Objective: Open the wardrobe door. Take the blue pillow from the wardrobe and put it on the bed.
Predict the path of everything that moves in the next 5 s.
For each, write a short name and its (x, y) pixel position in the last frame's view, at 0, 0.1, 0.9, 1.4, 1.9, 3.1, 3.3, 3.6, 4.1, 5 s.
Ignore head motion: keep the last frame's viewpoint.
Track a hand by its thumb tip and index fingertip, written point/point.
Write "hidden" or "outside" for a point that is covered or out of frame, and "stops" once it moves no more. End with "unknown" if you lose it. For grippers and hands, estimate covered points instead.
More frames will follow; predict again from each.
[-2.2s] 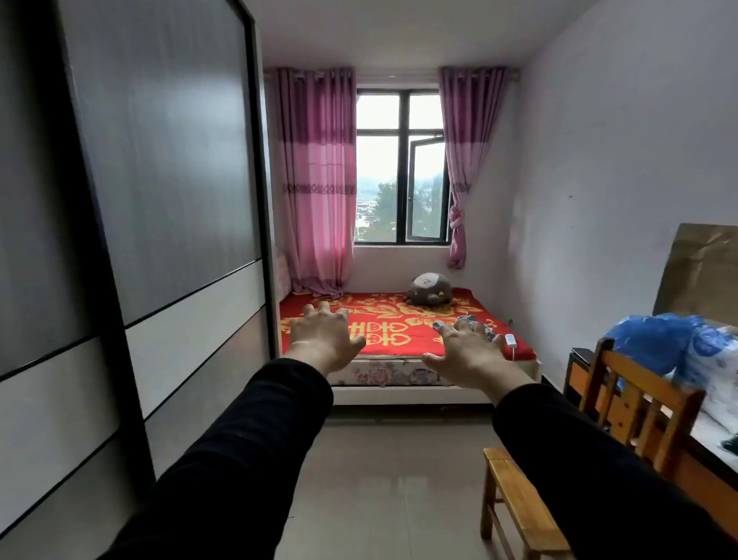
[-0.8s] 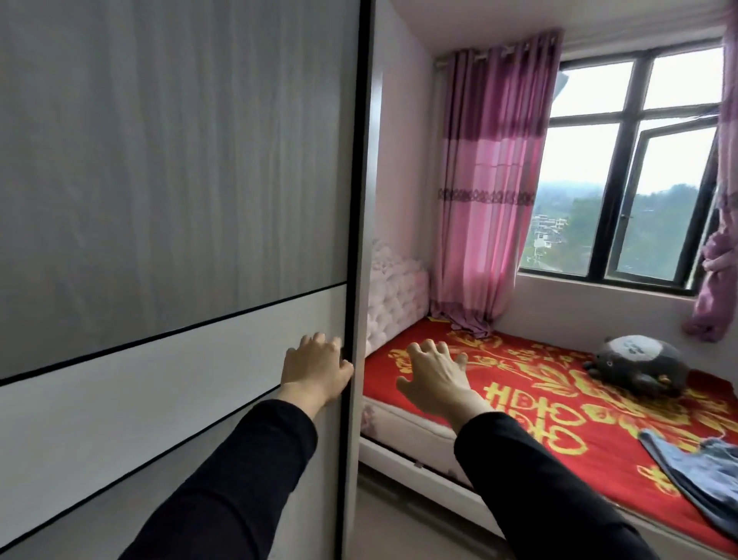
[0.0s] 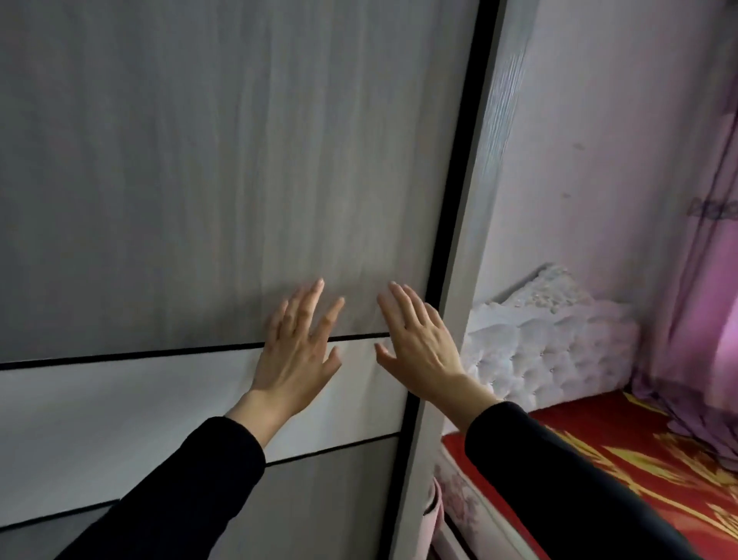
gray sliding wardrobe door: (219, 266) (219, 266) (206, 292) (90, 304) outside outside outside outside outside hidden
left hand: (335, 348)/(334, 298) (334, 338)/(326, 291) (295, 339)/(293, 294) (196, 346)/(182, 292) outside outside outside outside outside outside
right hand: (377, 346)/(382, 295) (370, 345)/(373, 286) (352, 356)/(347, 286) (269, 364)/(257, 288) (67, 380)/(33, 283) outside outside outside outside outside

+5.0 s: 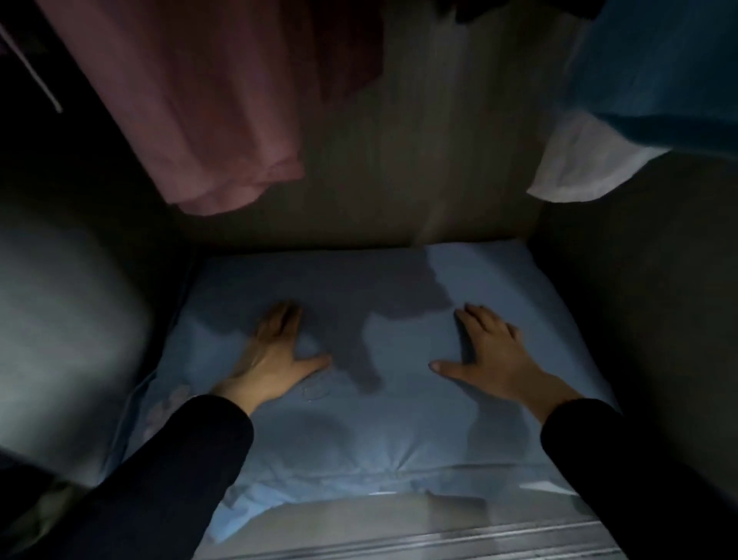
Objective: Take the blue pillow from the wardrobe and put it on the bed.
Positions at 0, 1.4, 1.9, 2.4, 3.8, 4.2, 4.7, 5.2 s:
blue pillow: (375, 369) outside hidden hidden hidden hidden hidden hidden
right hand: (433, 363)/(457, 305) outside unknown

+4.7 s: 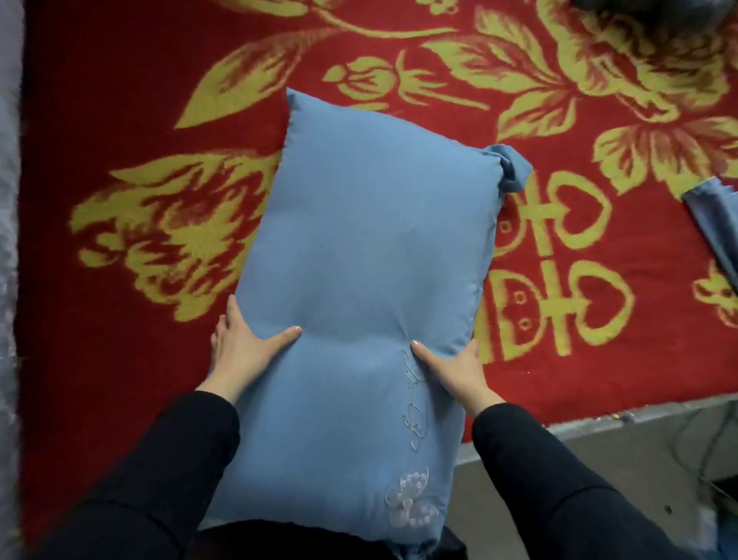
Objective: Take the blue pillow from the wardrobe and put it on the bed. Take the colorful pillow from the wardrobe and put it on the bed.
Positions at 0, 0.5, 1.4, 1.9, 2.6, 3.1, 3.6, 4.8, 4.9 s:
blue pillow: (357, 323) (353, 319) (134, 31) (147, 15) outside stops
left hand: (299, 328)/(231, 295) (301, 311)/(229, 280) outside (118, 122)/(88, 95) (130, 204)/(116, 183) (235, 542)/(187, 517) outside outside outside
right hand: (409, 345)/(465, 338) (397, 317)/(433, 301) outside (213, 132)/(185, 88) (200, 214)/(195, 172) (304, 490)/(263, 431) outside outside outside

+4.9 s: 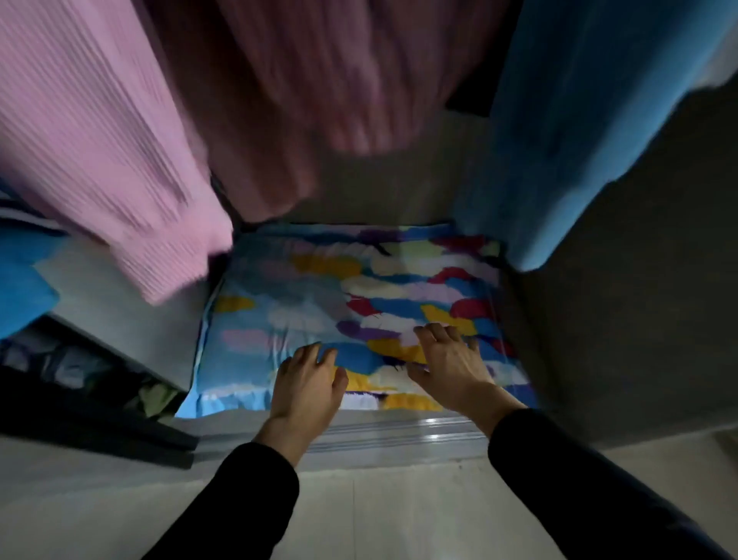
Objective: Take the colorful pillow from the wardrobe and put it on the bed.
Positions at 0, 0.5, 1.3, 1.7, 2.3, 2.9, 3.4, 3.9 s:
colorful feather-print pillow: (357, 318) (357, 318) (351, 329) (359, 347) (362, 421) hidden hidden hidden
left hand: (339, 367)/(332, 354) (318, 338)/(312, 313) (306, 314)/(308, 318) (339, 322)/(344, 310) (321, 346)/(327, 341) outside unknown
right hand: (407, 361)/(417, 327) (375, 348)/(389, 320) (388, 316)/(384, 311) (409, 332)/(398, 320) (408, 381)/(417, 368) unknown

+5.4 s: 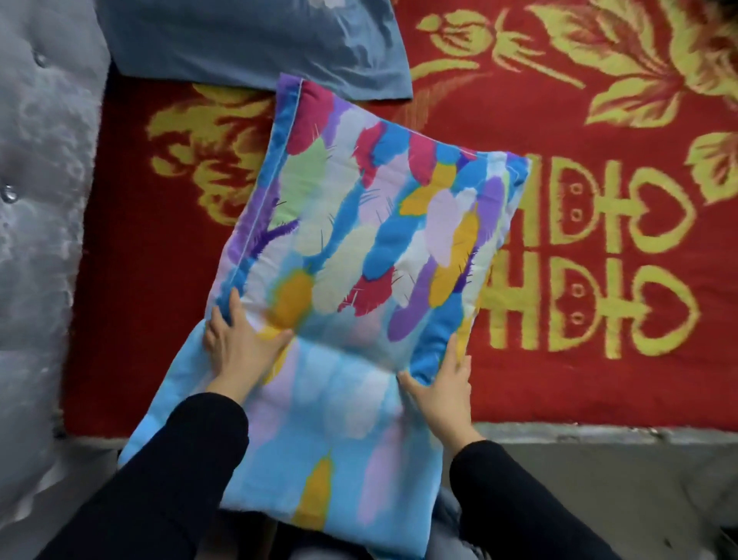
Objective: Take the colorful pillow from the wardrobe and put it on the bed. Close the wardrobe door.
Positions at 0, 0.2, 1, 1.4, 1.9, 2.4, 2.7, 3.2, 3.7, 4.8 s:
colorful feather-print pillow: (340, 318) (347, 317) (235, 310) (205, 262) (223, 249) (244, 249) stops
left hand: (290, 331)/(229, 289) (291, 330)/(223, 285) (128, 302)/(52, 274) (67, 241)/outside (190, 324)/(154, 295) (244, 438)/(215, 412) outside outside unknown
right hand: (399, 373)/(455, 335) (394, 375)/(456, 337) (310, 339)/(364, 284) (287, 265)/(324, 210) (271, 325)/(281, 284) (289, 433)/(274, 378) outside outside unknown

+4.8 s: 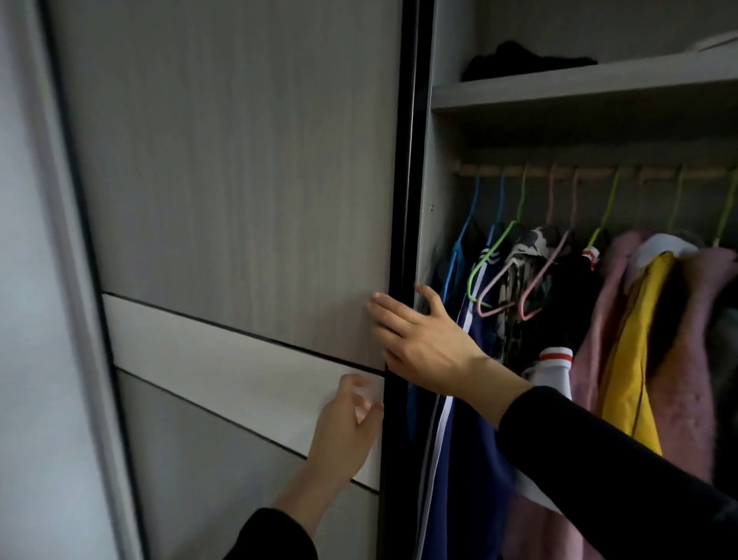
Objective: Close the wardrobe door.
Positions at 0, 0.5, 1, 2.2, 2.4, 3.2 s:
gray sliding wardrobe door: (242, 266) (247, 301) (307, 321) outside outside outside
left hand: (380, 401)/(372, 384) (393, 427)/(390, 410) (478, 465)/(480, 436) outside outside outside
right hand: (390, 347)/(381, 328) (398, 354)/(392, 346) (494, 371)/(483, 364) outside outside outside

